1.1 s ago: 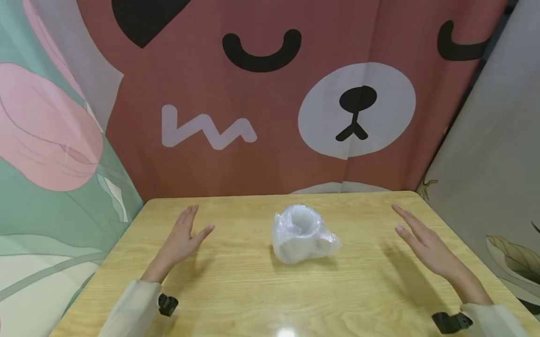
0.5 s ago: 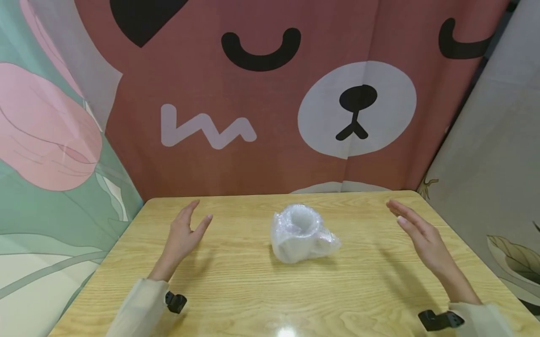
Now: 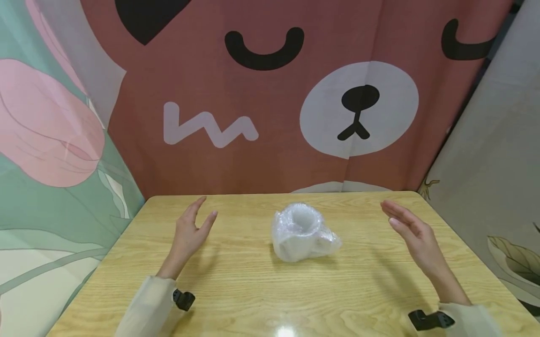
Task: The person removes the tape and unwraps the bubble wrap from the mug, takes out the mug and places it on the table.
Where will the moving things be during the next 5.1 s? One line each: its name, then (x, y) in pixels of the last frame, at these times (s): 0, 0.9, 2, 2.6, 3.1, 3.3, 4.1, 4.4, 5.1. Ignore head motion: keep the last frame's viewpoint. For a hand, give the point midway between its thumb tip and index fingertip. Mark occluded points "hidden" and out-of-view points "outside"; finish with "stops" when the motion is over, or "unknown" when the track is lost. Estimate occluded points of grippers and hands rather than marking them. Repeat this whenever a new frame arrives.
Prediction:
left hand: (212, 205) (226, 203) (250, 203) (259, 207) (262, 213) (262, 215) (267, 223) (270, 226) (278, 230)
right hand: (392, 212) (374, 217) (354, 225) (344, 228) (338, 230) (336, 231) (330, 230) (328, 228) (325, 226)

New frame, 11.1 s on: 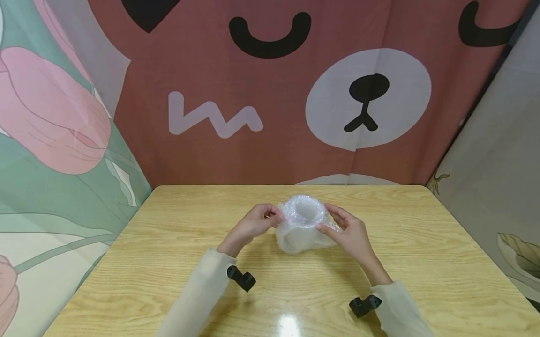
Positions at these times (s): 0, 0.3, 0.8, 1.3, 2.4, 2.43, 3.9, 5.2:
left hand: (283, 219) (283, 218) (284, 224) (285, 221) (291, 214) (291, 214) (288, 204) (275, 203)

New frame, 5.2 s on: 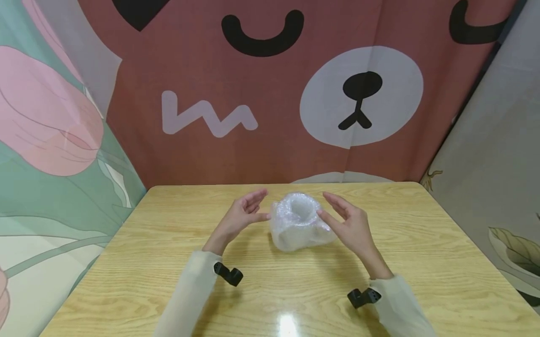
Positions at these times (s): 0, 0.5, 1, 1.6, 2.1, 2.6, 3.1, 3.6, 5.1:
left hand: (270, 202) (274, 212) (279, 215) stops
right hand: (324, 204) (307, 204) (293, 209) (287, 222) (294, 222) (290, 222) (293, 222) (290, 219) (297, 207)

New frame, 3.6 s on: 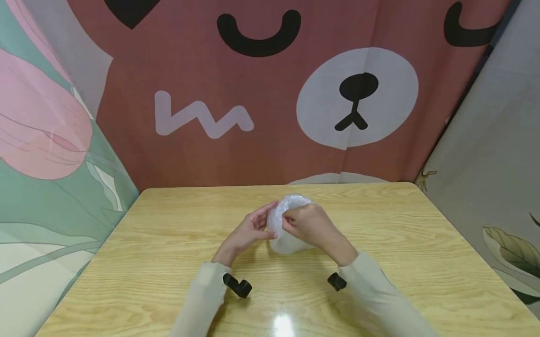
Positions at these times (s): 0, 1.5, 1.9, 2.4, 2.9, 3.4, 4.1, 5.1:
right hand: (289, 221) (295, 209) (298, 208) (300, 208) (301, 208) (304, 207) (310, 206) (319, 205)

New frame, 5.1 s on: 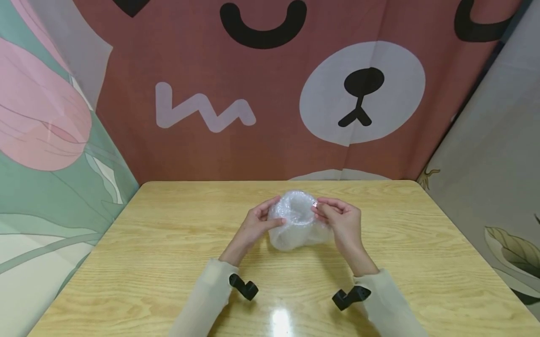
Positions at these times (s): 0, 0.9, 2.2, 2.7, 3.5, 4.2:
right hand: (321, 202) (331, 207) (335, 208) (338, 204) (329, 202) (318, 206)

